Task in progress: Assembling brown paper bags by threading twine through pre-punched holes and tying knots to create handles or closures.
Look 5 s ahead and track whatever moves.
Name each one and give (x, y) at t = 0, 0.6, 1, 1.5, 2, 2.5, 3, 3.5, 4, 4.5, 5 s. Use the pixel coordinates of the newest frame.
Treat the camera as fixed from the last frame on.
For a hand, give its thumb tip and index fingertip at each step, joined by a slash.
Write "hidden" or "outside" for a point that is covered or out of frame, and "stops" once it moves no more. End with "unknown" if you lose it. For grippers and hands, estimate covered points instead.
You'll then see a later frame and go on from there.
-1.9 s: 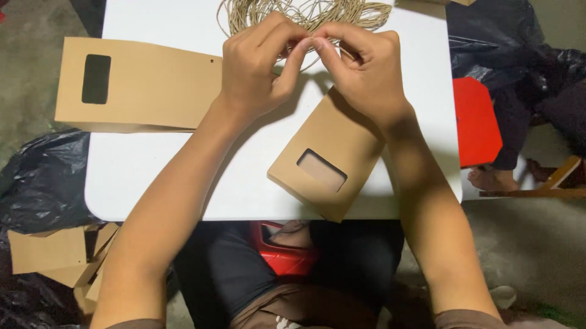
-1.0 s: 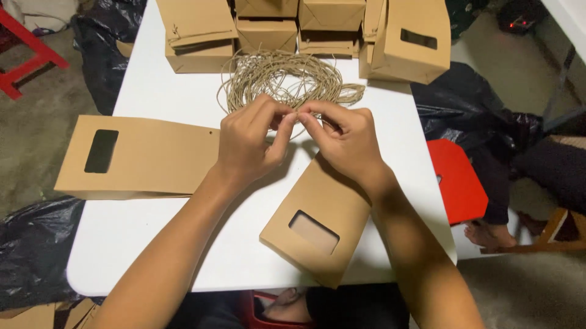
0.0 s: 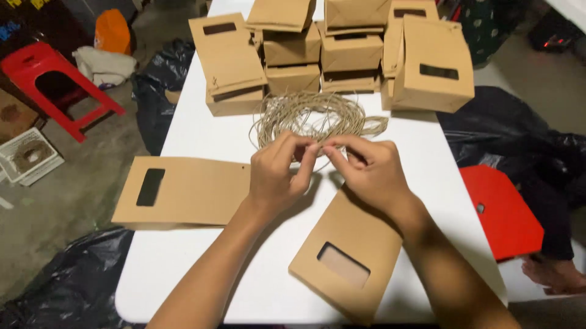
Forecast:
strand of twine: (320, 151) (328, 160) (345, 154) (342, 151) (334, 154) (330, 153) (329, 151) (324, 149) stops
left hand: (318, 146)/(315, 148) (305, 139)/(305, 142) (298, 136)/(300, 140) (306, 140)/(305, 145) (306, 140)/(308, 140) (315, 142)/(321, 141) (319, 145)/(325, 145) (319, 144)/(321, 143) (308, 135)/(314, 134) (320, 145)/(320, 144) (319, 144)/(324, 143)
right hand: (330, 151)/(326, 147) (350, 165)/(330, 123) (381, 147)/(382, 93) (364, 131)/(373, 88) (345, 135)/(342, 131) (337, 139)/(332, 134) (335, 142)/(327, 135) (334, 149)/(327, 147) (328, 152)/(322, 150) (325, 150)/(321, 147) (323, 151)/(320, 142)

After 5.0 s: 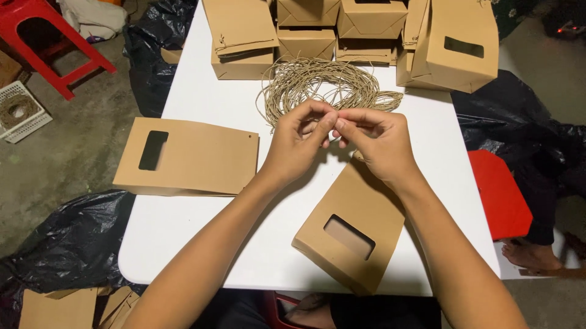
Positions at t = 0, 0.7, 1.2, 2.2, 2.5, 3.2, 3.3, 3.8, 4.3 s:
strand of twine: (336, 122) (338, 125) (337, 128) (343, 121) (340, 126) (334, 128) (332, 130) (336, 133) (338, 132)
left hand: (332, 116)/(337, 115) (336, 119)/(321, 103) (335, 130)/(327, 102) (333, 117)/(332, 104) (339, 129)/(334, 107) (329, 128)/(326, 121) (325, 129)/(324, 121) (322, 129)/(325, 127) (324, 133)/(327, 131)
right hand: (335, 123)/(333, 114) (336, 127)/(332, 123) (344, 128)/(340, 128) (348, 119)/(347, 119) (346, 121)/(342, 122) (339, 126)/(334, 122) (339, 126)/(336, 123) (346, 128)/(348, 127) (349, 127)/(351, 126)

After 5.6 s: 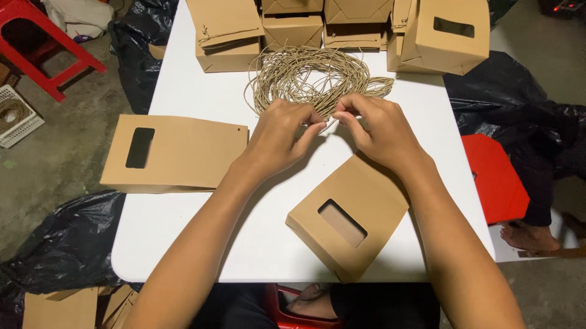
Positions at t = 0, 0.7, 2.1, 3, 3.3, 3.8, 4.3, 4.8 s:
brown paper bag with window: (349, 216) (349, 216) (358, 232) (329, 144) (327, 143) (326, 143) (329, 145) (333, 150)
strand of twine: (331, 122) (334, 120) (373, 118) (349, 81) (346, 82) (339, 84) (337, 85) (338, 89)
left hand: (325, 125)/(319, 128) (325, 130)/(326, 117) (364, 174)/(358, 180) (306, 96)/(312, 94) (303, 94)/(299, 83) (304, 93)/(300, 75) (306, 94)/(301, 73) (311, 98)/(309, 76)
right hand: (337, 114)/(341, 114) (340, 115)/(343, 113) (386, 70)/(383, 75) (382, 74)/(380, 75) (372, 78)/(371, 73) (366, 80)/(366, 76) (358, 90)/(364, 88) (363, 91)/(365, 92)

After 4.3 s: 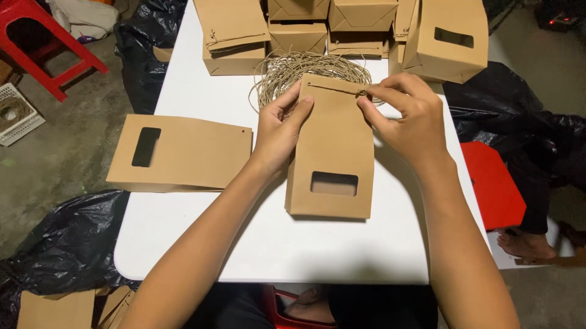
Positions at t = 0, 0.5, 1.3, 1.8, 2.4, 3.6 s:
brown paper bag with window: (332, 148) (336, 153) (340, 160) (323, 161) (320, 164) (301, 78)
strand of twine: (341, 90) (342, 94) (343, 102) (337, 108) (330, 115) (271, 26)
left hand: (310, 98)/(306, 78) (316, 102)/(314, 81) (325, 110)/(322, 90) (313, 108)/(313, 95) (309, 111)/(312, 106) (304, 85)/(284, 81)
right hand: (362, 96)/(368, 94) (366, 97)/(368, 98) (364, 106)/(365, 108) (357, 117)/(358, 117) (353, 127)/(345, 120) (354, 111)/(340, 95)

